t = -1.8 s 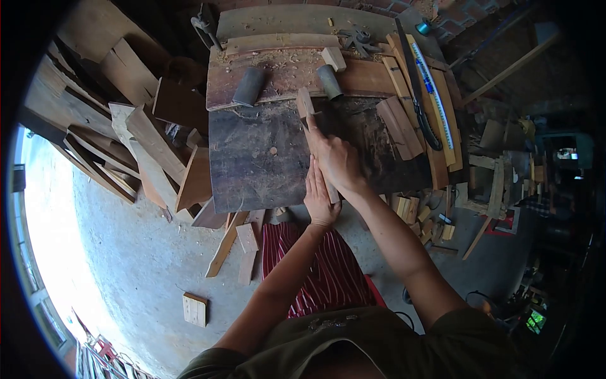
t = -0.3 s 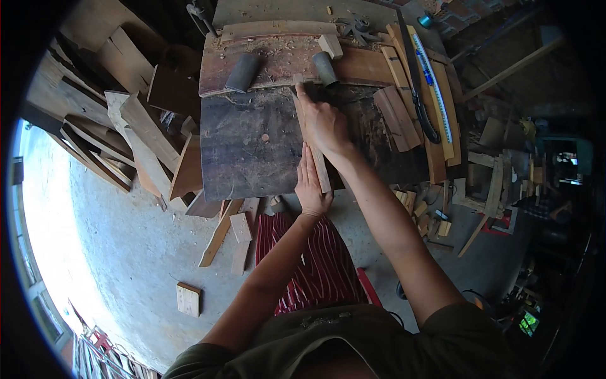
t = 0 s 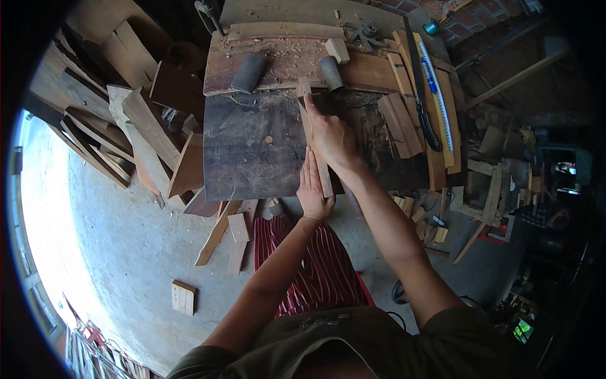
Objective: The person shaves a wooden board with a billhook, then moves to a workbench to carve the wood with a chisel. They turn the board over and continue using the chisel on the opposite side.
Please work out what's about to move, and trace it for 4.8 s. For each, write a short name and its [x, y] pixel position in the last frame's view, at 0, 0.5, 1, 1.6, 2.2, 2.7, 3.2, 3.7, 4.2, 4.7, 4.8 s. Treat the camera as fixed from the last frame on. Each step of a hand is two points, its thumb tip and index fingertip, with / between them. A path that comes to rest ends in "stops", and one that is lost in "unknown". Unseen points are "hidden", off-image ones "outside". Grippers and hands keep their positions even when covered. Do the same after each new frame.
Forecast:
wide chisel with wooden handle: [311, 100] [312, 119] [309, 93] [310, 97] [308, 96] [308, 103] [305, 85] [305, 79] [353, 156] [365, 152] [365, 154]
left hand: [327, 181]/[308, 152] [328, 179]/[309, 152] [327, 181]/[308, 150] [328, 182]/[308, 151] [327, 183]/[307, 152] [328, 182]/[306, 150] [328, 181]/[307, 150] [329, 181]/[308, 150] [335, 194]/[306, 152] outside outside
right hand: [315, 129]/[311, 99] [319, 148]/[314, 114] [315, 114]/[308, 85] [316, 127]/[311, 92] [316, 119]/[308, 90] [317, 129]/[309, 99] [314, 106]/[304, 79] [309, 102]/[303, 74] [355, 170]/[358, 145] [364, 170]/[364, 149] [365, 168]/[365, 147]

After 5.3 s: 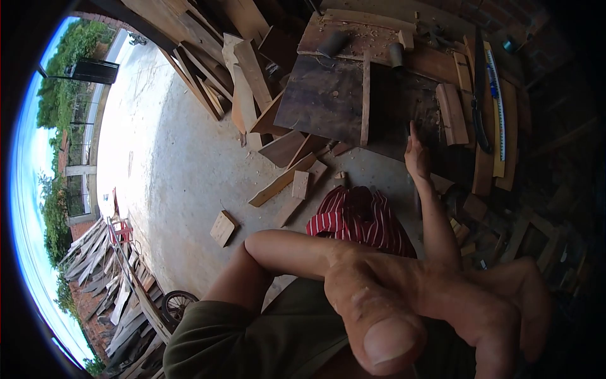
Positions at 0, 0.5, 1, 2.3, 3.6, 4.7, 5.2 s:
wide chisel with wooden handle: [412, 124] [410, 125] [410, 125] [408, 125] [370, 117] [372, 119] [372, 113]
left hand: [445, 312]/[504, 326] [483, 279]/[533, 281] [410, 141]/[377, 100] [356, 122]/[356, 122] [378, 136]/[360, 104] stops
right hand: [409, 137]/[413, 119] [407, 137]/[410, 120] [407, 138]/[411, 120] [407, 137]/[409, 120] [372, 145]/[371, 115] [372, 145]/[373, 114] [373, 140]/[372, 111]

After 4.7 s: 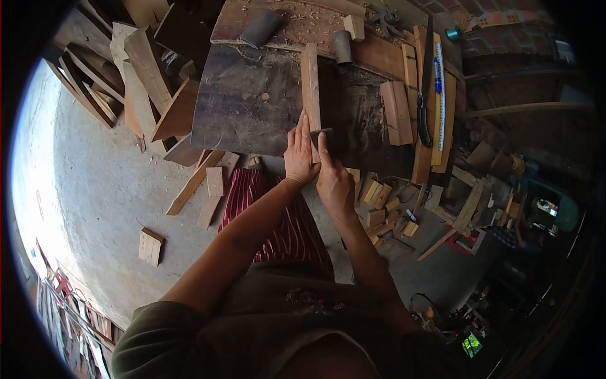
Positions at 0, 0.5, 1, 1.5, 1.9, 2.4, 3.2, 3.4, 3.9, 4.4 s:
wide chisel with wooden handle: [323, 136] [322, 129] [323, 137] [326, 149] [323, 138] [328, 151] [324, 141] [322, 156] [321, 113] [319, 136]
right hand: [325, 166]/[326, 132] [325, 160]/[324, 127] [323, 167]/[326, 136] [327, 178]/[327, 147] [325, 166]/[327, 135] [329, 191]/[338, 165] [324, 188]/[333, 160] [324, 191]/[332, 163] [323, 155]/[332, 126] [321, 174]/[328, 147]

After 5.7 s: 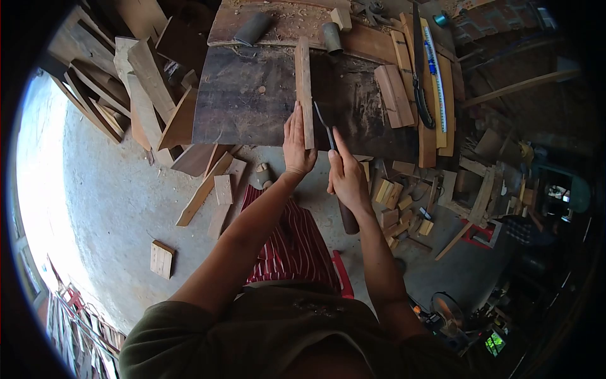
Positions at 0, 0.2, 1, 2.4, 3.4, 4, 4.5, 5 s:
narrow wooden board: [304, 91] [298, 86] [302, 88] [315, 99] [297, 87] stops
wide chisel with wooden handle: [321, 117] [314, 111] [313, 102] [360, 109] [303, 115] [300, 83] [305, 89] [304, 71]
left hand: [316, 137]/[297, 103] [316, 133]/[292, 100] [313, 136]/[293, 103] [289, 110]/[288, 70] [314, 132]/[290, 101] [313, 136]/[290, 102] stops
right hand: [330, 152]/[331, 130] [327, 145]/[331, 119] [323, 140]/[320, 112] [330, 144]/[338, 143] [312, 151]/[310, 122] [308, 119]/[307, 91] [315, 124]/[310, 97] [312, 107]/[309, 80]

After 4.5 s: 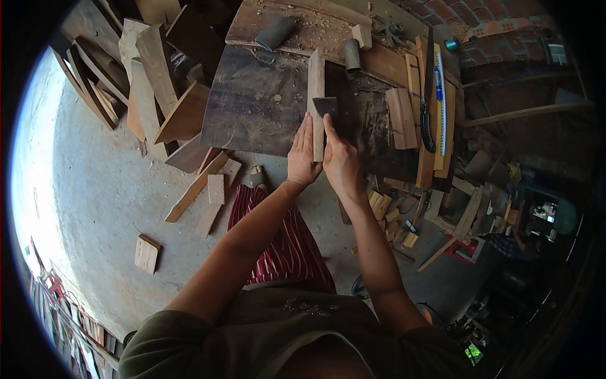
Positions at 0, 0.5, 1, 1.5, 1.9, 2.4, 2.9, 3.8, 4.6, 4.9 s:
wide chisel with wooden handle: [326, 106] [327, 88] [331, 105] [334, 98] [333, 105] [334, 103] [334, 99] [334, 103] [325, 70] [324, 72]
right hand: [331, 142]/[330, 115] [330, 125]/[330, 97] [334, 142]/[334, 116] [337, 132]/[338, 106] [337, 135]/[337, 110] [337, 135]/[338, 109] [336, 135]/[338, 108] [335, 136]/[336, 112] [326, 105]/[326, 76] [329, 109]/[326, 79]

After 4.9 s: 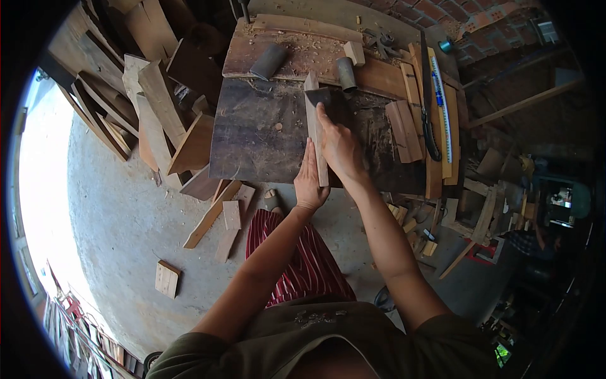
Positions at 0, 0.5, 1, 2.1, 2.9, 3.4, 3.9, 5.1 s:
wide chisel with wooden handle: [318, 98] [319, 85] [324, 143] [330, 169] [323, 165] [318, 132] [319, 122] [318, 97]
right hand: [328, 134]/[322, 104] [325, 119]/[322, 93] [336, 180]/[330, 152] [341, 206]/[335, 178] [332, 201]/[327, 174] [327, 169]/[323, 140] [328, 157]/[324, 128] [323, 127]/[319, 98]

